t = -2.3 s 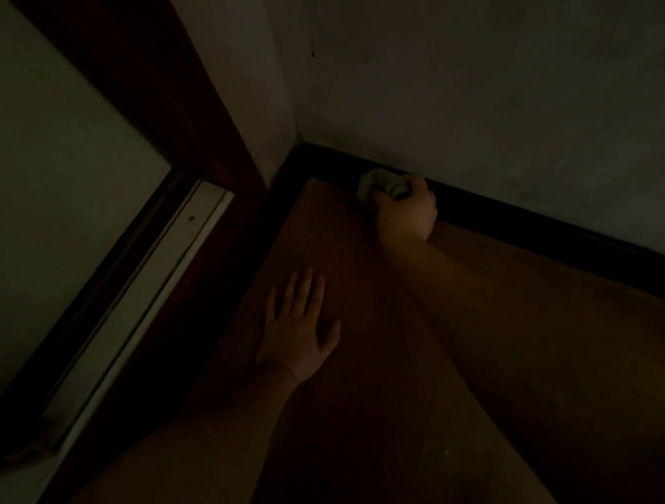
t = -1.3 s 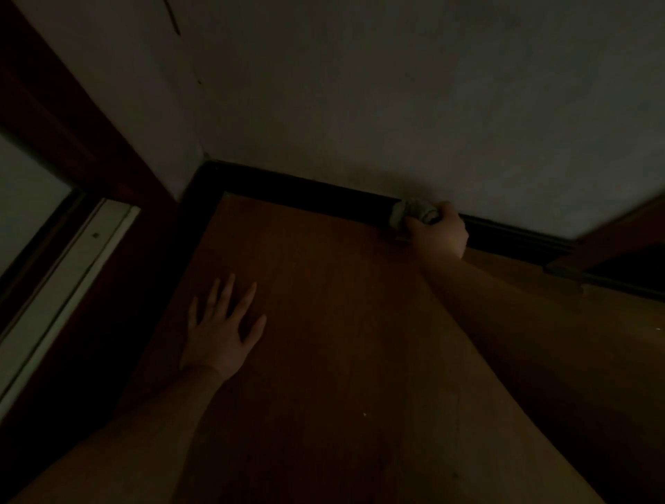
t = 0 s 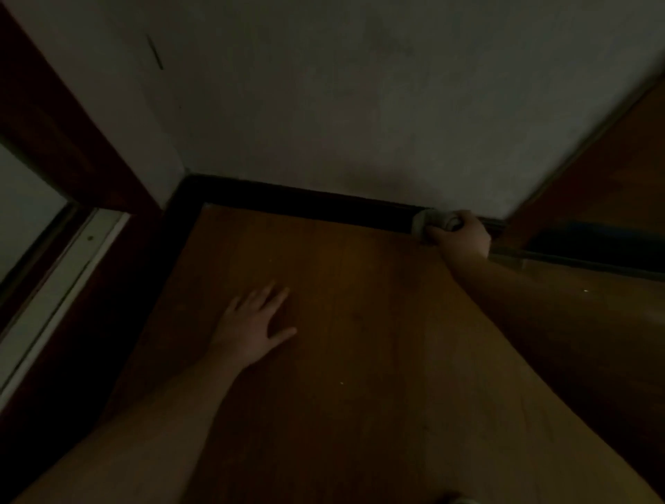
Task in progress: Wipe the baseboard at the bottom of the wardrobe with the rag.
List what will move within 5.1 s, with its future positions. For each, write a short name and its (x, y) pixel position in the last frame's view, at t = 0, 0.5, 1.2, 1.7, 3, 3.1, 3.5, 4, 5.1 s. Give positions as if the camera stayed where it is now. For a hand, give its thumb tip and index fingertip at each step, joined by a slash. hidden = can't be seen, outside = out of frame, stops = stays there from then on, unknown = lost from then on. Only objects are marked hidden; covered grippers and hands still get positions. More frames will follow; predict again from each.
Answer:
gray textured rag: (433, 222) (274, 194) (202, 170) (296, 182) (511, 223) (527, 226) (565, 263) (557, 344) outside
left hand: (295, 323)/(283, 281) (232, 312)/(223, 285) (232, 315)/(225, 292) (234, 314)/(230, 289) (379, 373)/(345, 299) (378, 374)/(343, 299) (379, 372)/(343, 297) (381, 375)/(348, 298) outside/(368, 475)
right hand: (429, 229)/(443, 220) (269, 197)/(287, 187) (197, 172)/(222, 172) (290, 182)/(308, 186) (513, 224)/(525, 221) (527, 227)/(542, 226) (550, 271)/(576, 252) (540, 349)/(574, 336) outside/(564, 486)

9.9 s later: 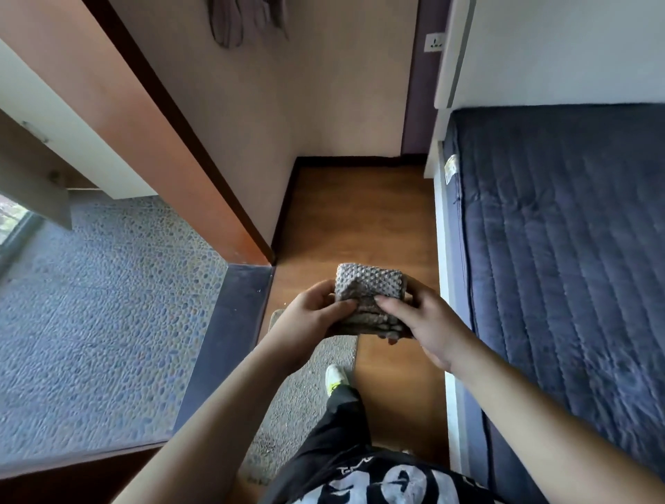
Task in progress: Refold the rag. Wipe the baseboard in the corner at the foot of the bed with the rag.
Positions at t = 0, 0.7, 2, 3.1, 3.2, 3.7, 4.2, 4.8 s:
gray textured rag: (370, 298) (344, 167) (345, 57) (322, 37) (318, 40) (308, 52) (292, 78) (308, 127)
left hand: (351, 303)/(357, 291) (330, 170)/(334, 151) (336, 64)/(332, 57) (320, 51)/(309, 35) (317, 49)/(303, 37) (294, 83)/(284, 85) (284, 106)/(273, 107) (312, 162)/(300, 161)
right hand: (376, 296)/(373, 283) (360, 168)/(351, 149) (347, 62)/(345, 58) (324, 35)/(313, 38) (321, 41)/(310, 44) (309, 53)/(305, 56) (292, 79)/(290, 78) (307, 129)/(307, 126)

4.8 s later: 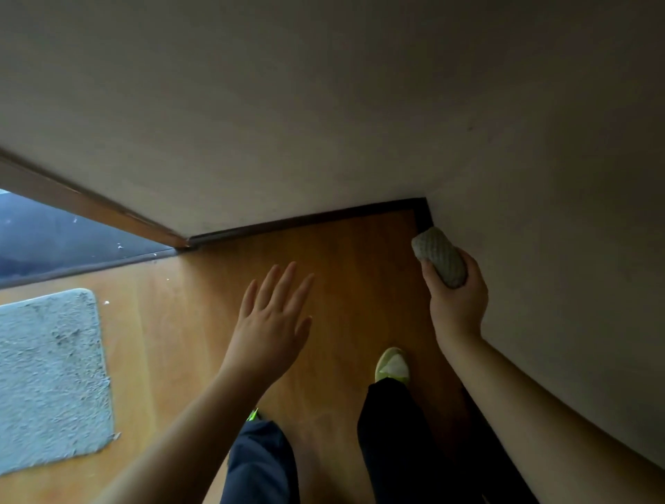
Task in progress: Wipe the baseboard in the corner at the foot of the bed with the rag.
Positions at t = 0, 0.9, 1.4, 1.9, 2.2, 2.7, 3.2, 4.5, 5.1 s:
gray textured rag: (439, 257) (409, 232) (411, 218) (405, 215) (383, 219) (372, 222) (358, 222) (309, 230) (299, 234)
left hand: (310, 320)/(307, 276) (336, 283)/(332, 252) (336, 305)/(329, 259) (334, 307)/(329, 260) (334, 306)/(329, 260) (335, 307)/(328, 260) (319, 301)/(310, 259) (280, 307)/(266, 270) (264, 310)/(244, 275)
right hand: (427, 259)/(446, 248) (402, 232)/(416, 227) (407, 220)/(418, 215) (402, 221)/(405, 218) (376, 224)/(388, 217) (364, 228)/(377, 220) (352, 229)/(365, 222) (306, 240)/(315, 229) (296, 242)/(307, 227)

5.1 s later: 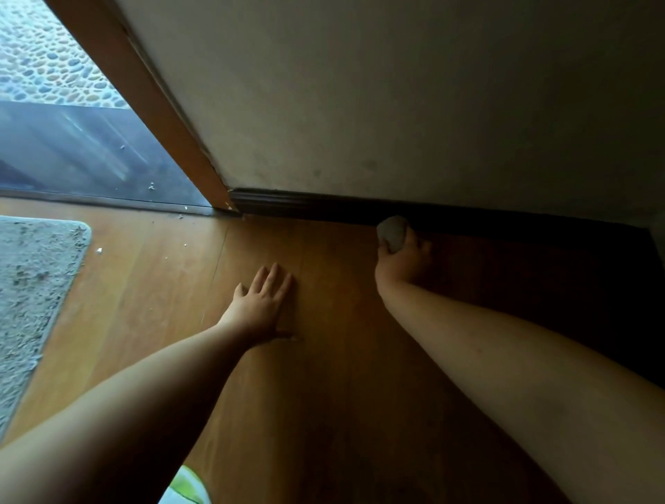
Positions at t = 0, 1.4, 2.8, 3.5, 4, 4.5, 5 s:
gray textured rag: (392, 232) (248, 213) (571, 253) (608, 242) (534, 234) (591, 238) (603, 239)
left hand: (297, 336)/(289, 270) (252, 346)/(232, 277) (421, 346)/(424, 278) (426, 348)/(433, 284) (405, 347)/(420, 291) (408, 326)/(407, 274) (395, 327)/(401, 271)
right hand: (383, 242)/(407, 227) (243, 218)/(267, 210) (560, 257)/(590, 248) (600, 250)/(628, 237) (527, 241)/(547, 227) (586, 243)/(611, 230) (596, 243)/(621, 231)

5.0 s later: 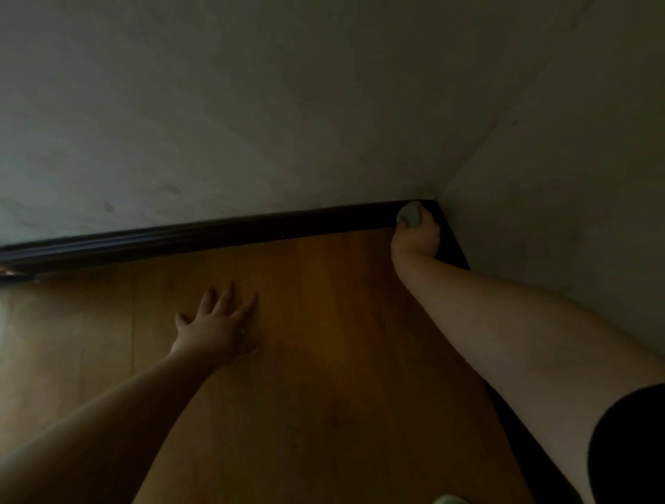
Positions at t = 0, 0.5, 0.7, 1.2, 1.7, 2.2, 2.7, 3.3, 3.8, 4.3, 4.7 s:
gray textured rag: (409, 214) (321, 225) (331, 227) (299, 221) (232, 225) (111, 244) outside (198, 232) (383, 217) (434, 199) (425, 198)
left hand: (261, 347)/(254, 288) (260, 347)/(250, 300) (232, 349)/(220, 302) (217, 379)/(194, 318) (147, 408)/(115, 342) (93, 433)/(65, 370) (87, 439)/(61, 374) (175, 384)/(157, 323) (282, 344)/(276, 288) (289, 347)/(279, 284) (288, 348)/(277, 286)
right hand: (405, 219)/(420, 205) (316, 231)/(332, 214) (326, 234)/(343, 214) (292, 228)/(312, 211) (220, 234)/(246, 219) (90, 257)/(129, 237) outside/(12, 262) (182, 244)/(207, 220) (374, 220)/(395, 208) (426, 204)/(444, 202) (419, 202)/(432, 202)

